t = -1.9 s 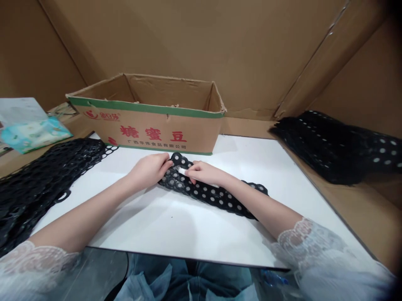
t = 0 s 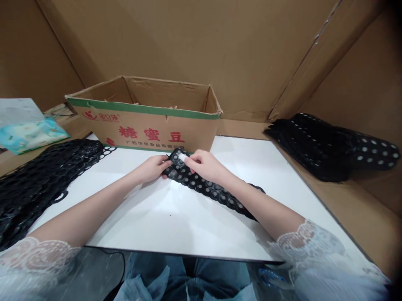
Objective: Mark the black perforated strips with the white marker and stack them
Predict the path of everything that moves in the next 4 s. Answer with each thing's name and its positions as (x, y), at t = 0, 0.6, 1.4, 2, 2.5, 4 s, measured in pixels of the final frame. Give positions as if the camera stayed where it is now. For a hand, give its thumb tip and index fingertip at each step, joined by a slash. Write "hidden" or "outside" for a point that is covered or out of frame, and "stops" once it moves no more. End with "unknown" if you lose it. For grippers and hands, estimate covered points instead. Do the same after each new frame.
black perforated strip: (210, 186) (215, 180) (216, 180) (215, 180) (218, 180) (212, 184)
white marker: (184, 158) (176, 175) (175, 173) (176, 174) (175, 174) (179, 177)
left hand: (174, 162)/(169, 169) (170, 171)/(159, 173) (169, 169)/(161, 172) (167, 168)/(159, 170) (171, 172)/(168, 176) (173, 167)/(170, 178)
right hand: (185, 161)/(191, 174) (178, 176)/(186, 186) (176, 175)/(185, 186) (176, 174)/(185, 186) (176, 173)/(180, 180) (183, 178)/(190, 192)

